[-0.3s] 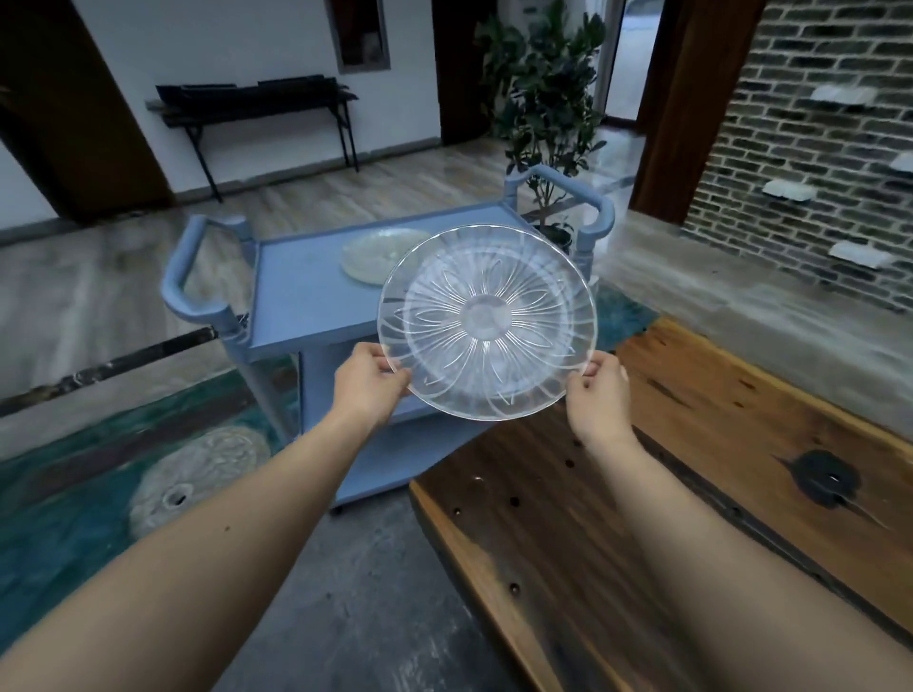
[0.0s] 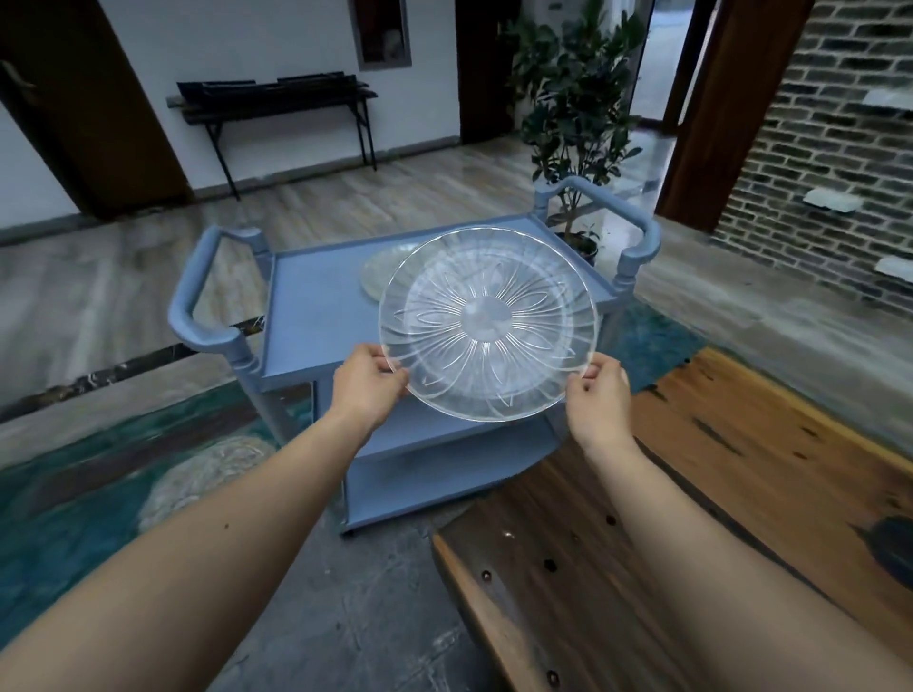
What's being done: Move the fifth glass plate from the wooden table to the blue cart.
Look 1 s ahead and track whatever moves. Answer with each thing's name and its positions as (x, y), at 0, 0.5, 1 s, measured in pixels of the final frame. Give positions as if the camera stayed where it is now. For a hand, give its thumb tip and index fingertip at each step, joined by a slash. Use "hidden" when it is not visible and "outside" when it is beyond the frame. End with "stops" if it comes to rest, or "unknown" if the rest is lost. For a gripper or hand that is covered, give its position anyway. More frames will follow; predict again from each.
clear patterned glass plate: (488, 322) (426, 262) (404, 253)
left hand: (403, 371)/(391, 359) (366, 294)/(358, 285) (355, 275)/(352, 271)
right hand: (576, 374)/(581, 361) (491, 299)/(492, 293) (452, 281)/(455, 279)

